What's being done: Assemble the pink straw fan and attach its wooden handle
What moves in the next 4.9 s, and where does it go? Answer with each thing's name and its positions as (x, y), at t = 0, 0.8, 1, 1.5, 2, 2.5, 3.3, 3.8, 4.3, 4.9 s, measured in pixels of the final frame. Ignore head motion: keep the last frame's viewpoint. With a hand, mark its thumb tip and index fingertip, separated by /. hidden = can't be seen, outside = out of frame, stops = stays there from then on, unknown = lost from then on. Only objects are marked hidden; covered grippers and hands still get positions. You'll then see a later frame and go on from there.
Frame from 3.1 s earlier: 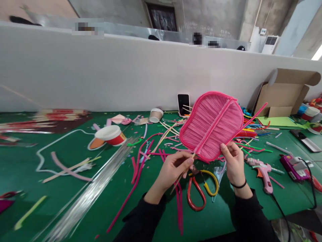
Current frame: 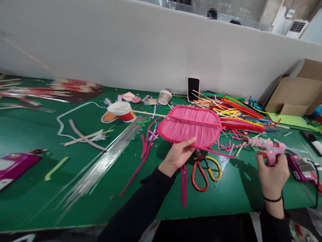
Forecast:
pink hot glue gun: (269, 148) (236, 141) (235, 142) (233, 143) (234, 141) (237, 140) (240, 139) (242, 138) (244, 137) (246, 145)
right hand: (260, 152)/(269, 157) (236, 147)/(238, 150) (235, 148)/(238, 153) (233, 148)/(239, 156) (236, 147)/(240, 155) (238, 146)/(243, 155) (242, 145)/(244, 153) (243, 145)/(244, 151) (245, 145)/(246, 150) (239, 144)/(245, 141)

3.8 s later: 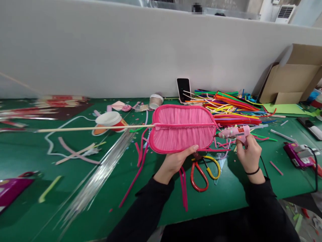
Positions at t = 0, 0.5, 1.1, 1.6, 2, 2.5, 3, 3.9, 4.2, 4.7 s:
pink straw fan with wooden handle: (182, 128) (182, 128) (180, 127) (182, 127) (182, 128) (182, 127) (180, 127) (178, 126) (179, 126) (175, 123)
pink hot glue gun: (236, 133) (239, 131) (241, 139) (238, 139) (238, 138) (238, 139) (237, 139) (235, 142) (237, 142) (260, 142)
left hand: (197, 146)/(195, 137) (197, 146)/(195, 136) (197, 145)/(192, 133) (198, 146)/(194, 144) (199, 146)/(194, 137) (198, 147)/(194, 142) (197, 146)/(193, 136) (196, 144)/(190, 132) (196, 144)/(190, 131) (183, 134)/(179, 136)
right hand: (240, 139)/(241, 146) (241, 139)/(242, 144) (235, 139)/(240, 135) (236, 139)/(238, 142) (236, 139)/(238, 133) (236, 139)/(238, 133) (237, 140)/(236, 134) (237, 142)/(234, 135) (234, 141)/(234, 135) (259, 153)/(264, 139)

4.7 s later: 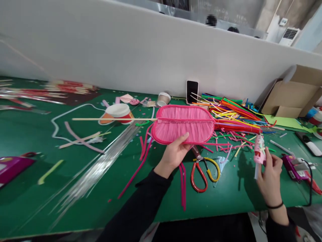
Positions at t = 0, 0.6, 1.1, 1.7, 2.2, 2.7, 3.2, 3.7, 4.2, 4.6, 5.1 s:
pink straw fan with wooden handle: (184, 123) (184, 125) (183, 127) (186, 128) (192, 129) (191, 127) (189, 127) (189, 126) (189, 126) stops
pink hot glue gun: (260, 151) (259, 169) stops
left hand: (189, 134)/(185, 136) (191, 140)/(187, 140) (194, 142)/(192, 139) (197, 146)/(195, 143) (193, 136)/(199, 136) (203, 148)/(200, 135) (202, 148)/(199, 133) (201, 148)/(198, 134) (197, 145)/(195, 136) (199, 144)/(195, 133) (200, 145)/(195, 132)
right hand: (258, 162)/(263, 149) (230, 148)/(228, 147) (223, 145)/(224, 145) (225, 139)/(227, 140) (223, 140)/(225, 141) (221, 142)/(222, 143) (220, 142)/(222, 144) (220, 142)/(223, 143) (220, 144)/(221, 142) (222, 144)/(221, 140) (225, 142)/(225, 139)

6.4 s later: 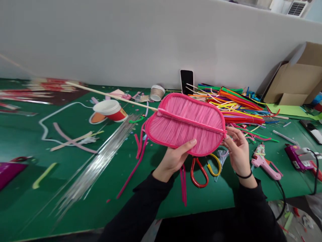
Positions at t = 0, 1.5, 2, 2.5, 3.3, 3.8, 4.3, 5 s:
pink straw fan with wooden handle: (187, 122) (192, 128) (190, 127) (191, 126) (189, 126) (190, 126) (191, 125) (202, 129)
left hand: (197, 140)/(190, 123) (197, 133)/(193, 128) (195, 131)/(192, 127) (197, 133)/(192, 123) (194, 130)/(191, 126) (198, 132)/(192, 122) (199, 132)/(196, 130) (180, 122)/(190, 121)
right hand: (225, 135)/(227, 130) (220, 138)/(227, 138) (221, 135)/(218, 147) (211, 142)/(211, 150) (215, 139)/(213, 147) (209, 143)/(207, 151) (207, 145)/(203, 150) (219, 139)/(218, 148)

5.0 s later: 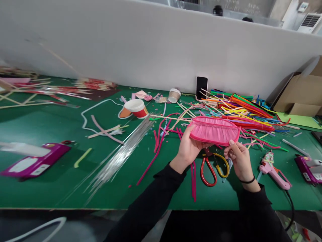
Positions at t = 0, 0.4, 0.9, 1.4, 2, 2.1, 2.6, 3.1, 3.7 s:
pink straw fan with wooden handle: (215, 130) (216, 128) (217, 126) (222, 125) (220, 126) (220, 126) (217, 131) (217, 133) (219, 132)
left hand: (196, 123)/(204, 123) (200, 127)/(206, 126) (200, 128)/(207, 127) (202, 130)/(210, 125) (205, 130)/(205, 132) (204, 130)/(203, 132) (202, 131)/(198, 132) (202, 131)/(200, 131) (196, 122)/(200, 125)
right hand: (230, 141)/(227, 149) (226, 143)/(224, 150) (228, 142)/(227, 151) (225, 144)/(223, 149) (227, 144)/(226, 148) (226, 144)/(226, 148) (253, 137)/(248, 134) (246, 137)/(244, 136) (244, 137)/(241, 138)

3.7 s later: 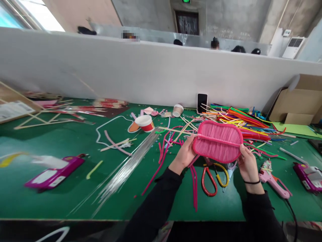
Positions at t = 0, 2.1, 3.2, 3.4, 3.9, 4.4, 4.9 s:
pink straw fan with wooden handle: (218, 141) (208, 133) (203, 127) (201, 124) (205, 127) (208, 129) (210, 130)
pink hot glue gun: (270, 179) (270, 179) (275, 164) (252, 144) (246, 136) (238, 140) (236, 141)
left hand: (197, 133)/(200, 136) (196, 134)/(202, 134) (191, 131)/(199, 131) (191, 130)/(196, 130) (194, 131)/(200, 132) (199, 134)/(204, 134) (200, 136)/(205, 136)

